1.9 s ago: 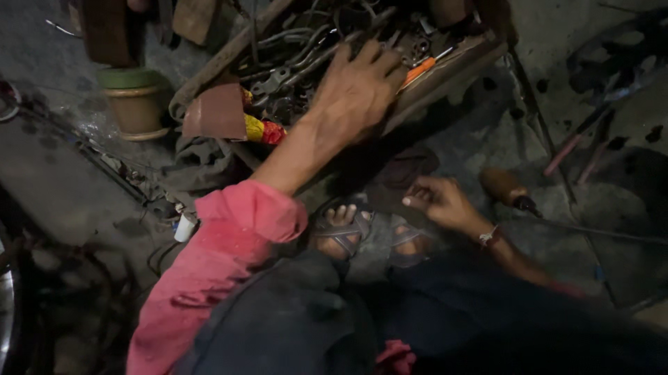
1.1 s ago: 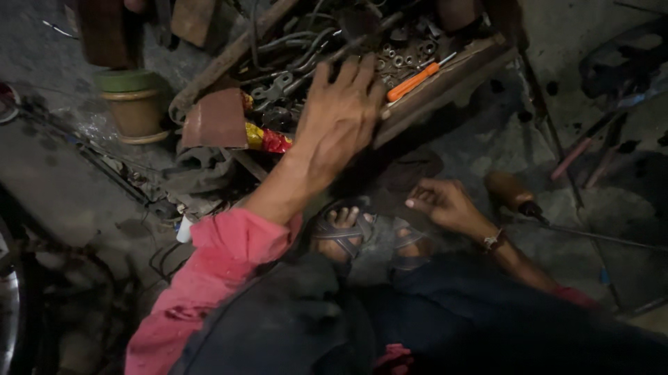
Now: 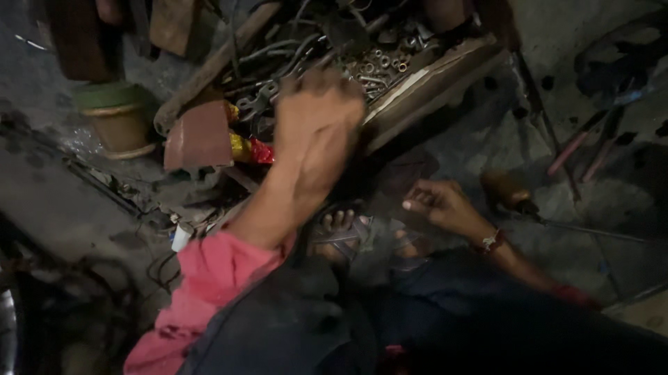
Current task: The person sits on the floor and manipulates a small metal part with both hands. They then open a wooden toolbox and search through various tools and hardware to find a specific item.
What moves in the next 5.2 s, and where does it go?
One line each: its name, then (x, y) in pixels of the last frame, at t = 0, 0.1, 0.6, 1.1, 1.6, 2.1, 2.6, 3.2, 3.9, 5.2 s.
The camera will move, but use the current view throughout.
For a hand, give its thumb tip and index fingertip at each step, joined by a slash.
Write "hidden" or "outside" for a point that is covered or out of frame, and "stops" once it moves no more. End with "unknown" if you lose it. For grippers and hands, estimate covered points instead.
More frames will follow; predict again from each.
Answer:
left hand: (351, 113)/(351, 104) (392, 88)/(387, 75) (330, 79)/(328, 77) (355, 82)/(367, 60) (396, 65)/(415, 39) (343, 117)/(347, 110) (413, 85)/(429, 49) (394, 77)/(411, 54) (370, 81)/(369, 45) (393, 119)/(381, 84)

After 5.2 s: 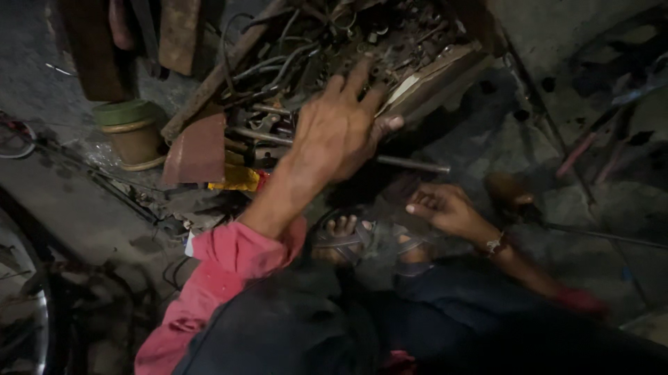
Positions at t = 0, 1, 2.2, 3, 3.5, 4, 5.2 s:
left hand: (394, 125)/(382, 90) (403, 124)/(384, 103) (431, 105)/(405, 97) (380, 85)/(376, 88) (396, 79)/(416, 56) (402, 102)/(407, 85) (377, 65)/(384, 54)

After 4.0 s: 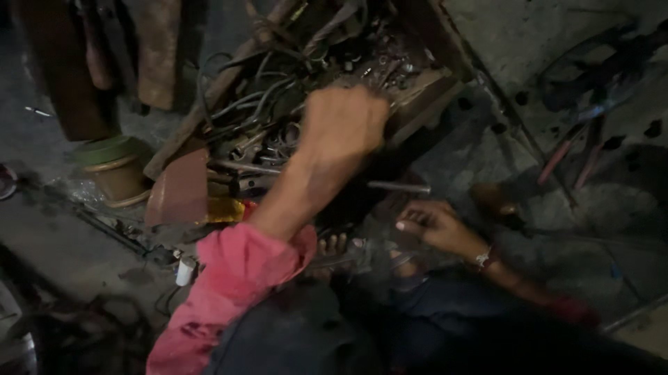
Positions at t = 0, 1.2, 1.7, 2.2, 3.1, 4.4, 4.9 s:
wooden toolbox: (311, 110) (311, 110) (311, 110) (311, 110) (338, 114) (340, 99) (329, 134)
left hand: (376, 123)/(379, 108) (351, 90)/(356, 79) unknown
right hand: (399, 226)/(400, 222) (398, 226)/(400, 220) (402, 224)/(404, 219) (411, 217)/(413, 210) (416, 210)/(420, 204) stops

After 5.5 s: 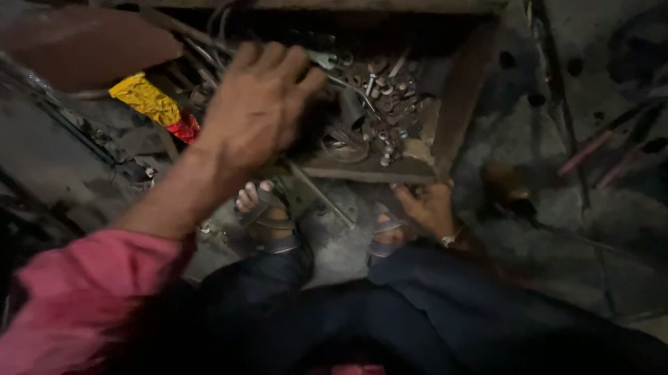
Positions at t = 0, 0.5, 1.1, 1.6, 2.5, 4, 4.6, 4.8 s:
tangled grey cable: (324, 73) (288, 102) stops
left hand: (298, 95)/(316, 73) (399, 96)/(398, 98) (386, 98)/(386, 80) (391, 110)/(406, 75) (414, 143)/(395, 131) (394, 74)/(397, 70) (389, 66)/(409, 54) (390, 74)/(400, 62)

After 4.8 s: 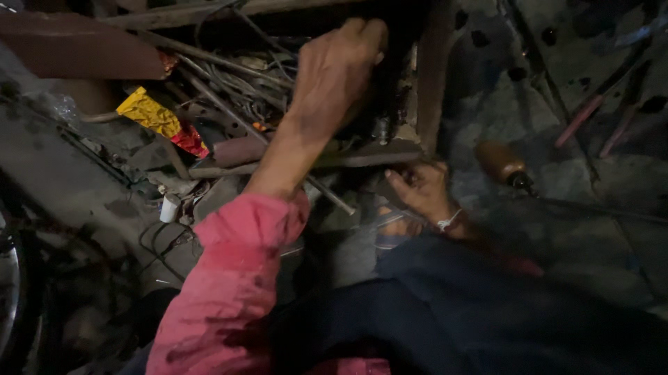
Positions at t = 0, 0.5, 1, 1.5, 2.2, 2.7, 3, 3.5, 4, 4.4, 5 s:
long metal rod: (263, 140) (263, 140) (263, 140) (299, 175) (288, 166) (290, 186) (285, 187) (282, 182) (269, 184) stops
tangled grey cable: (248, 85) (248, 85) (307, 71) (234, 91) (244, 99) (230, 138) (224, 134) (209, 130) (187, 128) (185, 125) (179, 130)
flat dark metal blade: hidden hidden hidden hidden hidden hidden hidden hidden (285, 64) (315, 60) (338, 65)
right hand: (390, 172)/(399, 170) (392, 167)/(402, 165) (392, 168)/(399, 161) (401, 172)/(408, 169) (465, 133)/(471, 112) (466, 123)/(467, 101) (300, 75)/(258, 59) (375, 57)/(355, 29) (320, 92)/(299, 68) (333, 61)/(345, 48) (361, 64)/(372, 48)

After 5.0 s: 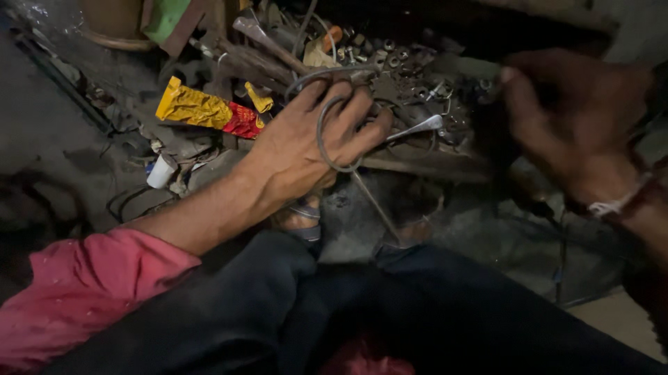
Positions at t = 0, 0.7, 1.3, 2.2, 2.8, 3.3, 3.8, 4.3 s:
flat dark metal blade: (468, 68) (520, 78) (405, 65) (467, 69) (454, 73) (464, 77) (407, 55) (388, 49)
left hand: (350, 136)/(382, 113) (342, 138)/(381, 112) (345, 139)/(382, 111) (349, 142)/(384, 110) (346, 142)/(384, 110) (348, 143)/(379, 117) (349, 146)/(376, 123) (351, 150)/(379, 125)
right hand: (505, 76)/(513, 62) (542, 80)/(544, 67) (464, 92)/(422, 77) (502, 113)/(492, 83) (472, 102)/(475, 89) (498, 104)/(495, 73) (464, 76)/(444, 52) (442, 62)/(407, 38)

